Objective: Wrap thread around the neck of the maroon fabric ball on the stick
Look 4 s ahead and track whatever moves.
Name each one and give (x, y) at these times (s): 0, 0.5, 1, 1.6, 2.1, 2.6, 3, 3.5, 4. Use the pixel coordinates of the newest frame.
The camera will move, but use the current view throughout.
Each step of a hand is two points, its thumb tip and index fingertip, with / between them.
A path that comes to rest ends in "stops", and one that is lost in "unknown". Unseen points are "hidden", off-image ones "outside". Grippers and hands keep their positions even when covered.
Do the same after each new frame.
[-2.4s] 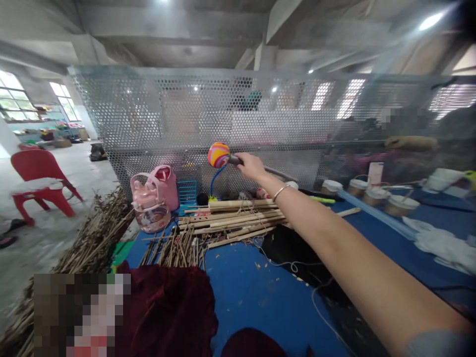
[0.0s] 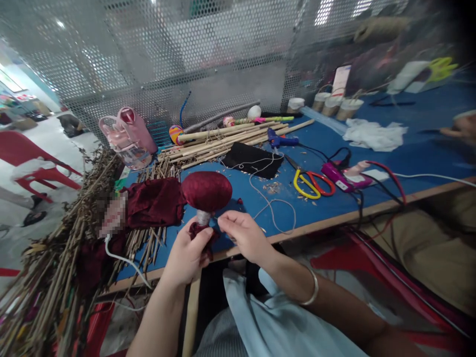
maroon fabric ball on a stick: (207, 193) (231, 198) (221, 196) (223, 197) (229, 201) (209, 187) (215, 196) (188, 189) (203, 190)
white thread: (266, 202) (268, 203) (268, 204) (268, 204) (267, 203) (267, 204) (257, 181) (240, 203) (221, 227)
left hand: (211, 225)/(209, 222) (233, 242)/(217, 211) (223, 228)/(221, 214) (223, 231)/(212, 210) (218, 214)/(216, 207) (214, 222)/(214, 214) (219, 228)/(215, 217) (202, 237)/(203, 232) (199, 230)/(206, 230)
right hand: (218, 219)/(222, 233) (218, 223)/(231, 234) (220, 218)/(219, 228) (220, 224)/(227, 235) (220, 224)/(216, 228) (223, 223)/(227, 236) (235, 228)/(242, 234) unknown

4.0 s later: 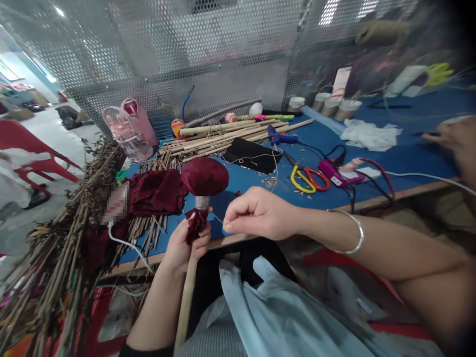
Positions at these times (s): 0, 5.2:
maroon fabric ball on a stick: (205, 178) (190, 188)
white thread: (219, 220) (288, 201)
left hand: (200, 215)/(207, 217) (184, 212)/(190, 229)
right hand: (226, 227)/(230, 235) (225, 205)/(226, 193)

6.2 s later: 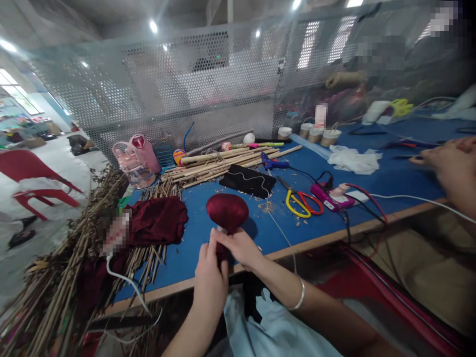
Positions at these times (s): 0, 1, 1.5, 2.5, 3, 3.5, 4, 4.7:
maroon fabric ball on a stick: (227, 213) (221, 216) (221, 219) (221, 212) (216, 220) (209, 193) (193, 180) (194, 181)
white thread: (281, 230) (281, 230) (281, 230) (281, 230) (281, 230) (278, 235) (280, 227) (253, 255)
left hand: (222, 256)/(215, 230) (225, 254)/(222, 240) (224, 243)/(228, 241) (212, 224)/(221, 225) (204, 247)/(219, 240) (224, 212)/(226, 220) (212, 211)/(204, 209) (214, 221)/(206, 219)
right hand: (214, 232)/(218, 239) (214, 238)/(211, 240) (214, 242)/(206, 237) (209, 247)/(212, 259) (206, 260)/(202, 265) (203, 237)/(201, 241) (221, 216)/(223, 209) (194, 272)/(201, 277)

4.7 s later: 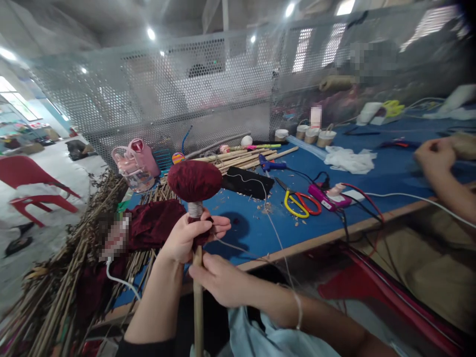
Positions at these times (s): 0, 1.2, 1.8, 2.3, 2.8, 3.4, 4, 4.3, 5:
maroon fabric ball on a stick: (194, 183) (204, 200) (235, 213) (208, 202) (234, 209) (242, 215) (230, 214) (225, 215) (223, 222)
white thread: (253, 255) (231, 227) (259, 224) (253, 249) (273, 221) (275, 226) (278, 231) stops
left hand: (214, 223)/(206, 221) (215, 220)/(210, 224) (229, 251)/(231, 244) (206, 236)/(210, 237) (228, 244)/(228, 245) (232, 250)/(230, 249) (201, 233)/(206, 231) (228, 231)/(222, 220) (233, 255)/(231, 245)
right hand: (195, 274)/(203, 279) (236, 225)/(241, 240) (263, 223)/(264, 239) (263, 253)/(267, 266) (246, 240)/(232, 233) unknown

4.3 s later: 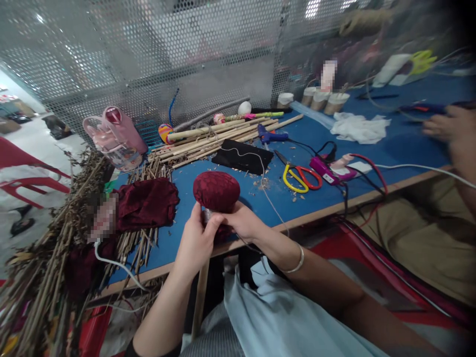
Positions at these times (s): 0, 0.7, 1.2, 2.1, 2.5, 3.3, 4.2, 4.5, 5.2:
maroon fabric ball on a stick: (216, 192) (213, 200) (215, 202) (212, 198) (211, 191) (203, 200) (218, 203) (223, 201) (249, 231)
white thread: (273, 208) (273, 206) (272, 205) (273, 210) (273, 207) (273, 207) (273, 208) (272, 206) (259, 263)
left hand: (218, 211)/(212, 198) (224, 234)/(222, 224) (222, 236)/(217, 246) (194, 210)/(211, 207) (211, 212)/(214, 217) (211, 232)/(210, 231) (220, 237)/(219, 235) (223, 240)/(220, 237) (236, 250)/(237, 247)
right hand: (210, 219)/(206, 211) (208, 225)/(209, 222) (210, 226)/(209, 219) (201, 244)/(198, 227) (203, 237)/(203, 230) (214, 212)/(227, 208) (210, 229)/(213, 223) (211, 224)/(212, 217) (210, 231)/(213, 236)

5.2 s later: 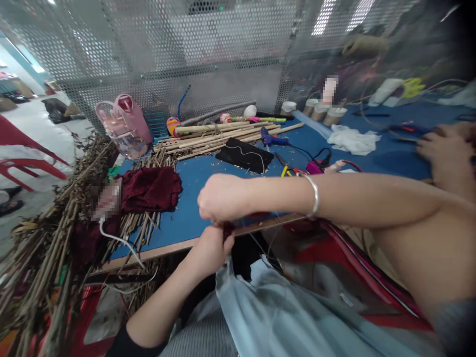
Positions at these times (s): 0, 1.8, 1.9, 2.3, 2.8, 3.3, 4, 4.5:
maroon fabric ball on a stick: (249, 218) (273, 210) (250, 195) (243, 206) (206, 174) (206, 174) (254, 197) (266, 201)
white thread: (257, 243) hidden (248, 245) (254, 151) (264, 187) (232, 172) (273, 209) (228, 215)
left hand: (236, 234)/(237, 231) (240, 244)/(243, 231) (225, 233)/(226, 218) (227, 237)/(228, 231) (212, 214)/(209, 210) (211, 206)/(206, 207) (239, 221)/(234, 226) (240, 236)/(242, 227)

